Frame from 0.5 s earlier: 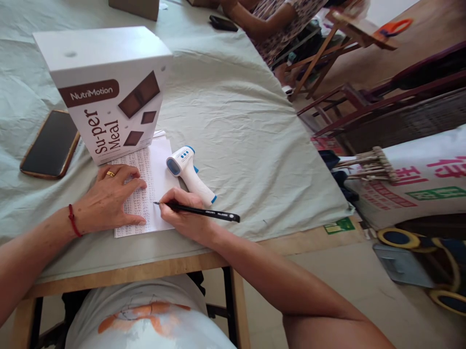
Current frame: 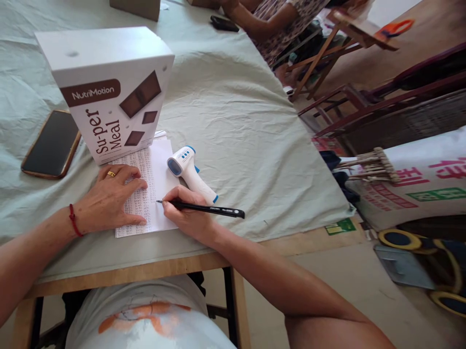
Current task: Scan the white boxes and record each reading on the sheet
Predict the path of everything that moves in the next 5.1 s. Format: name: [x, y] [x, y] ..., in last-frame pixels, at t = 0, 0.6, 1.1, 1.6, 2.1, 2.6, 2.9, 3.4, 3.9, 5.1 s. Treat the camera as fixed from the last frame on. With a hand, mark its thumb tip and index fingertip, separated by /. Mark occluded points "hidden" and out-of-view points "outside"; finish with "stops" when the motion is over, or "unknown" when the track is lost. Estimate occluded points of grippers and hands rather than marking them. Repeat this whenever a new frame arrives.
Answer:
white NutriMotion Super Meal box: [111, 96] [111, 96] [111, 96] [111, 96] [106, 98] [132, 121] [133, 120] [133, 120] [133, 120] [116, 101]
black pen: [201, 207] [200, 209] [190, 218] [174, 209] [155, 215] stops
white and blue infrared thermometer: [191, 174] [191, 174] [191, 174] [191, 174] [186, 169] [208, 169] [171, 176] [173, 176] [171, 176] [188, 170]
left hand: [143, 221]/[143, 189] [143, 220]/[144, 189] [141, 220]/[143, 188] [120, 168]/[102, 154] [111, 153]/[80, 115] [123, 153]/[112, 138] [126, 151]/[118, 144] [125, 153]/[117, 143] [128, 156]/[116, 145] [113, 147]/[89, 126]
right hand: [166, 204]/[167, 208] [166, 205]/[167, 209] [170, 194]/[159, 192] [172, 188]/[157, 179] [180, 178]/[184, 167] [193, 192]/[179, 192] [164, 191]/[161, 194] [164, 188]/[159, 193] [162, 188]/[161, 192] [175, 186]/[172, 179]

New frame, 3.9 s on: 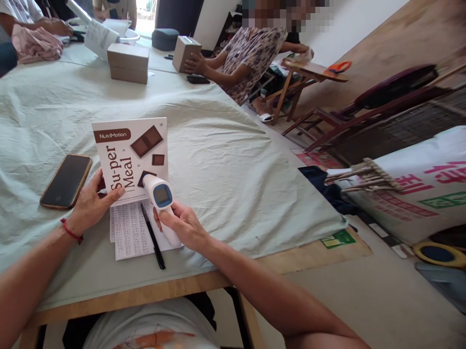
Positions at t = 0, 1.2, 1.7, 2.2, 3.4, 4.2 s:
white NutriMotion Super Meal box: [133, 161] [120, 149] [114, 146] [119, 148] stops
black pen: [152, 236] [152, 236] [152, 236] [157, 235] [185, 229] [186, 231]
white and blue infrared thermometer: [161, 202] [175, 196] [178, 194] [181, 199] stops
left hand: [130, 188]/[121, 179] [118, 182]/[100, 166] [115, 179]/[96, 162] [116, 185]/[84, 159] [147, 234]/[151, 213] [147, 234]/[150, 213]
right hand: [156, 212]/[158, 216] [167, 210]/[166, 204] [177, 204]/[181, 200] [161, 220]/[146, 220] [157, 226]/[161, 230] [160, 228]/[162, 232]

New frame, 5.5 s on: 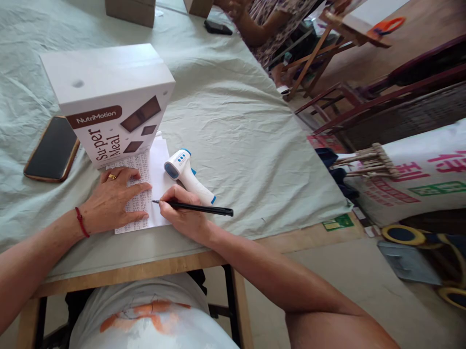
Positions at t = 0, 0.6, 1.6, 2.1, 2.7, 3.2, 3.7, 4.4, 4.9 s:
white NutriMotion Super Meal box: [113, 106] [113, 106] [113, 106] [110, 107] [126, 124] [127, 126] [126, 125] [110, 115] [108, 113]
black pen: [193, 207] [196, 206] [165, 208] stops
white and blue infrared thermometer: [187, 174] [187, 174] [187, 174] [182, 169] [167, 175] [166, 177] [169, 178] [203, 168] [181, 163]
left hand: [145, 212]/[149, 190] [144, 212]/[149, 189] [105, 158]/[78, 131] [109, 153]/[90, 130] [122, 158]/[113, 150] [122, 159]/[112, 150] [122, 159]/[113, 149] [111, 149]/[99, 142] [110, 150]/[96, 135]
right hand: [162, 203]/[166, 207] [164, 202]/[168, 207] [167, 191]/[151, 188] [179, 179]/[182, 175] [163, 184]/[162, 191] [160, 186]/[163, 194] [162, 190]/[162, 192] [183, 183]/[183, 184] [173, 179]/[179, 173]

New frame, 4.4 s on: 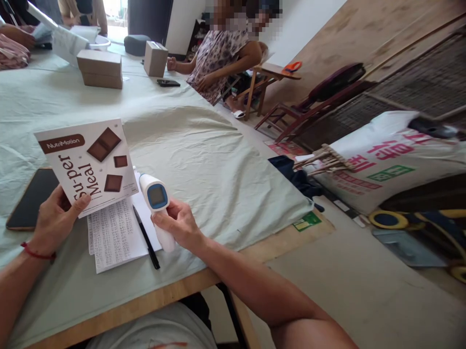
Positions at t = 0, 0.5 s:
white and blue infrared thermometer: [157, 205] [154, 196]
right hand: [149, 217]/[155, 216] [151, 210]/[157, 204]

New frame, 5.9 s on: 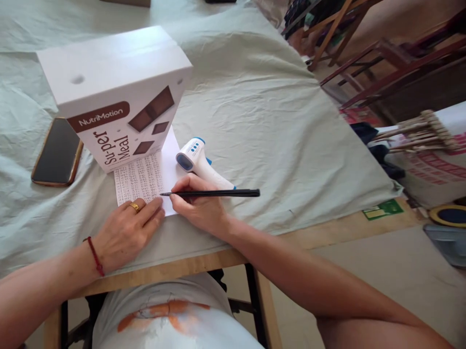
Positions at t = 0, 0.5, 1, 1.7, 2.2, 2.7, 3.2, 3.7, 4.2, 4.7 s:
black pen: [210, 194] [210, 196] [209, 198] [211, 195] [210, 196] [211, 195] [212, 195] [214, 192] [218, 199] [180, 199]
right hand: [172, 196]/[175, 197] [174, 193]/[176, 200] [173, 194]/[176, 200] [176, 192]/[178, 199] [175, 194]/[178, 201] [176, 193]/[179, 199] [176, 193]/[179, 199] [178, 191]/[181, 197] [179, 188]/[177, 193] [184, 186]/[164, 181]

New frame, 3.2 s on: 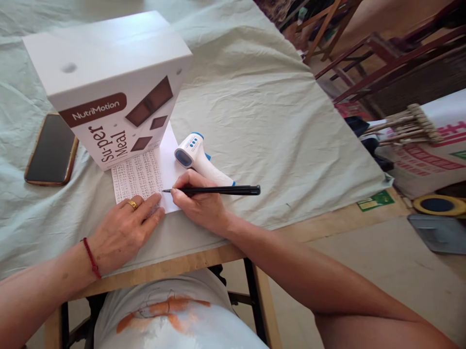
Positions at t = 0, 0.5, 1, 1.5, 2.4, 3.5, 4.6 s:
white NutriMotion Super Meal box: [112, 90] [112, 90] [112, 90] [113, 99] [115, 112] [115, 110] [73, 81]
black pen: [212, 190] [215, 187] [218, 194] [180, 195] [179, 206] stops
white and blue infrared thermometer: [201, 161] [201, 161] [201, 161] [201, 161] [175, 164] [168, 177] [182, 161]
right hand: [175, 190]/[179, 196] [177, 188]/[181, 193] [178, 184]/[176, 189] [183, 182]/[163, 177] [174, 177]/[176, 188] [162, 192]/[167, 192] [178, 173]/[184, 165]

